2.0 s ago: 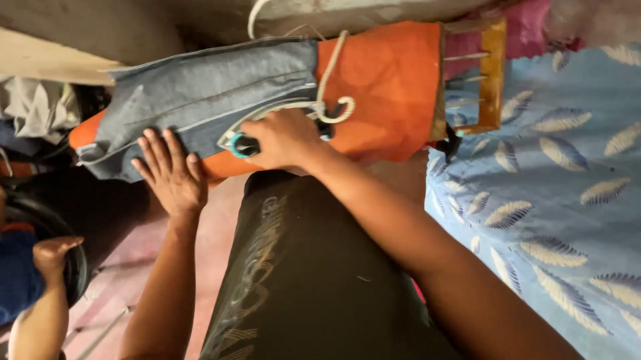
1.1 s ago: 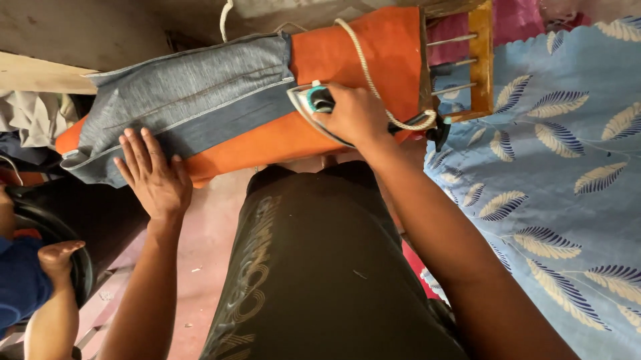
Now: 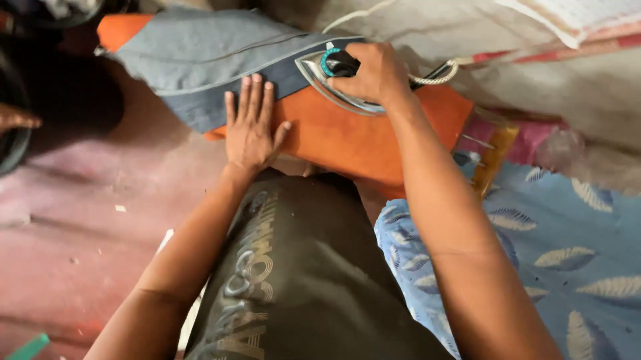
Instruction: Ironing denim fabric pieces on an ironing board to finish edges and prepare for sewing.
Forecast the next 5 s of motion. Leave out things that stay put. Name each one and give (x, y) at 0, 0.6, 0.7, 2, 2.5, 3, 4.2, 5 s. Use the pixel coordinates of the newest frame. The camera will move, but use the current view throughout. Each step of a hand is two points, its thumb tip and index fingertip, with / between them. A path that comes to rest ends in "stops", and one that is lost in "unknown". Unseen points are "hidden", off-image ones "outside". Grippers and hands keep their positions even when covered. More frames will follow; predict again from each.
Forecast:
clothes iron with teal dial: (347, 78) (278, 89) (269, 94) (262, 101) (258, 115) (283, 86) (469, 168) (469, 165)
left hand: (290, 121)/(269, 83) (170, 116)/(176, 128) (178, 117)/(177, 125) (192, 123)/(183, 131) (202, 123)/(192, 131) (198, 121)/(184, 136) (299, 107)/(292, 56) (291, 136)/(274, 91)
right hand: (334, 80)/(358, 70) (253, 106)/(261, 90) (259, 116)/(254, 94) (247, 90)/(272, 82) (245, 118)/(256, 105) (280, 76)/(296, 74) (469, 151)/(488, 158) (473, 150)/(486, 153)

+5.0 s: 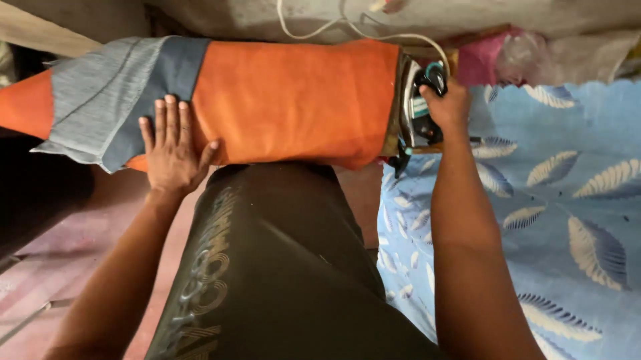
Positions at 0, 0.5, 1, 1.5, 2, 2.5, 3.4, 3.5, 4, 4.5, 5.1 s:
clothes iron with teal dial: (425, 104) (426, 102) (426, 102) (426, 102) (426, 102) (426, 102) (426, 102) (426, 102) (428, 99) (442, 88) (188, 115)
red spray bottle with black nozzle: (397, 163) (397, 163) (382, 187) (228, 139) (206, 152) (216, 142) (392, 167) (394, 160) (397, 156) stops
left hand: (218, 142)/(184, 104) (180, 108)/(177, 79) (177, 108)/(173, 76) (86, 154)/(42, 130) (98, 194)/(82, 183) (71, 184)/(57, 173) (215, 145)/(175, 108) (216, 146)/(175, 108) (218, 151)/(169, 119) (190, 171)/(140, 150) (185, 177)/(138, 153)
right hand: (423, 87)/(438, 85) (381, 176)/(401, 164) (399, 164)/(402, 170) (185, 119)/(207, 126) (165, 141)/(186, 139) (183, 128)/(202, 127) (401, 151)/(410, 146) (398, 152)/(406, 147) (434, 91)/(461, 81) (426, 71)/(446, 67) (155, 134)/(152, 111)

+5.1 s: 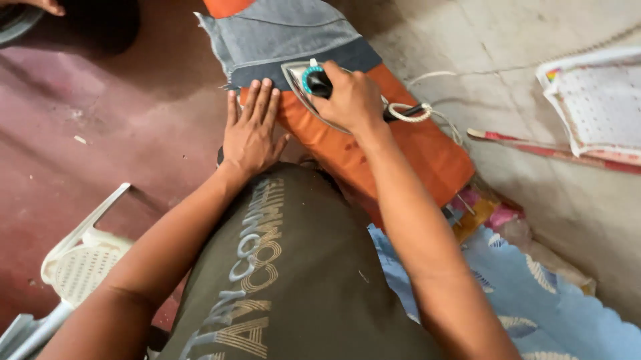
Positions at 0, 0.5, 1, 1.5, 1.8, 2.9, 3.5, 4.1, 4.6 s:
clothes iron with teal dial: (325, 95) (298, 92) (333, 97) (332, 77) (342, 82) (314, 74) (342, 93) (336, 93) (304, 117)
left hand: (288, 135)/(276, 90) (264, 121)/(240, 79) (305, 116)/(297, 74) (309, 117)/(298, 74) (309, 120)/(304, 77) (276, 97)/(268, 48) (301, 107)/(307, 68) (271, 124)/(279, 83) (257, 127)/(267, 83)
right hand: (312, 94)/(327, 78) (284, 99)/(292, 79) (327, 87)/(350, 83) (327, 63)/(353, 64) (347, 57)/(377, 53) (298, 69)/(320, 56) (361, 62)/(375, 73) (356, 61)/(369, 77) (293, 99)/(320, 93)

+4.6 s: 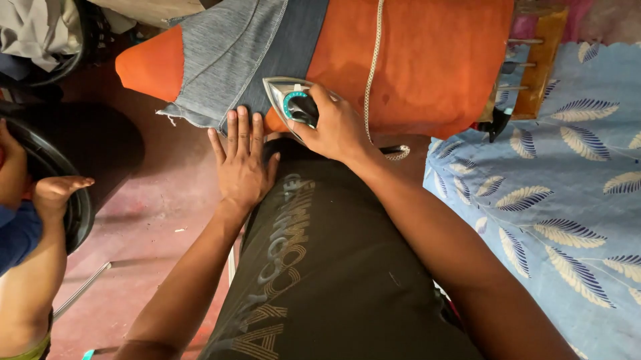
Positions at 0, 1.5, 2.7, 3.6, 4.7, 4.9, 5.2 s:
clothes iron with teal dial: (306, 114) (289, 78) (306, 61) (349, 37) (548, 84) (540, 75) (541, 72)
blue denim garment piece: (240, 62) (240, 62) (240, 62) (240, 62) (242, 54) (228, 37) (181, 72)
left hand: (280, 157)/(257, 116) (253, 182)/(232, 160) (312, 120)/(276, 89) (312, 123)/(278, 91) (250, 82)/(244, 83) (205, 72)/(205, 72) (136, 112)/(140, 112)
right hand: (287, 119)/(303, 91) (282, 93)/(277, 72) (292, 54)/(316, 38) (332, 14)/outside (547, 70)/(566, 61) (541, 56)/(560, 49) (534, 49)/(559, 46)

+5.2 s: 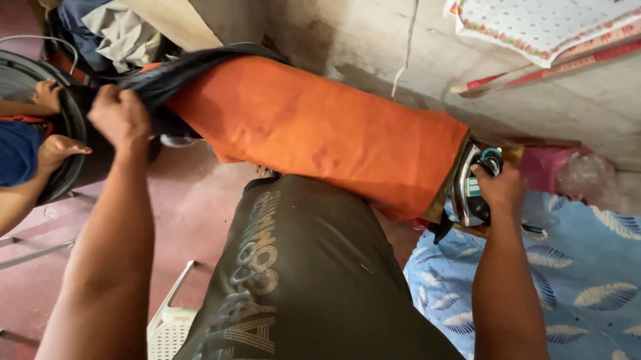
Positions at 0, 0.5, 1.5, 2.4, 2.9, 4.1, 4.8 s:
clothes iron with teal dial: (478, 186) (479, 189) (471, 183) (471, 183) (471, 183) (447, 176) (347, 154)
blue denim garment piece: (175, 82) (73, 129) (63, 170) (273, 128) (262, 123) (268, 131) (259, 121)
left hand: (122, 92)/(127, 95) outside unknown
right hand: (474, 165)/(499, 171) (477, 168)/(498, 169) (265, 151)/(266, 141) (377, 173)/(400, 168) (328, 174)/(357, 152) (434, 175)/(454, 167) (336, 154)/(342, 133)

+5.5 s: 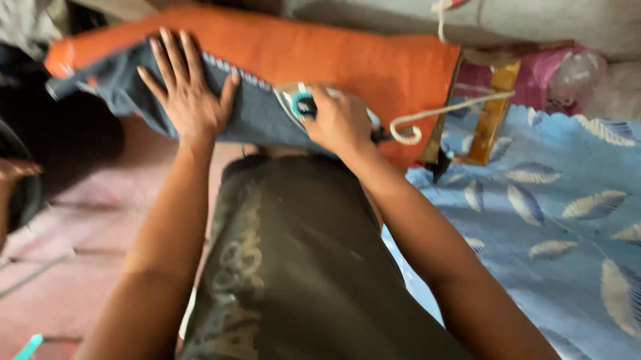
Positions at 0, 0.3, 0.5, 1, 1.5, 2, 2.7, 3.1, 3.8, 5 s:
clothes iron with teal dial: (322, 114) (355, 128) (365, 136) (330, 114) (277, 85) (366, 145) (479, 121) (474, 119) (466, 121) (466, 121)
blue denim garment piece: (215, 102) (215, 102) (215, 102) (215, 102) (215, 102) (215, 102) (216, 115) (214, 122) (149, 149) (116, 179)
left hand: (239, 74)/(183, 36) (240, 77)/(184, 37) (241, 80)/(186, 38) (237, 75)/(181, 35) (207, 68)/(171, 34) (199, 70)/(170, 37) (135, 65)/(120, 67) (129, 74)/(110, 78) (85, 141)/(82, 147) (55, 171)/(54, 173)
right hand: (304, 120)/(311, 91) (334, 138)/(341, 114) (351, 152)/(362, 133) (317, 123)/(329, 111) (251, 96)/(260, 67) (351, 159)/(348, 125) (472, 107)/(496, 104) (469, 98)/(487, 98) (217, 171)/(209, 134) (168, 205)/(190, 185)

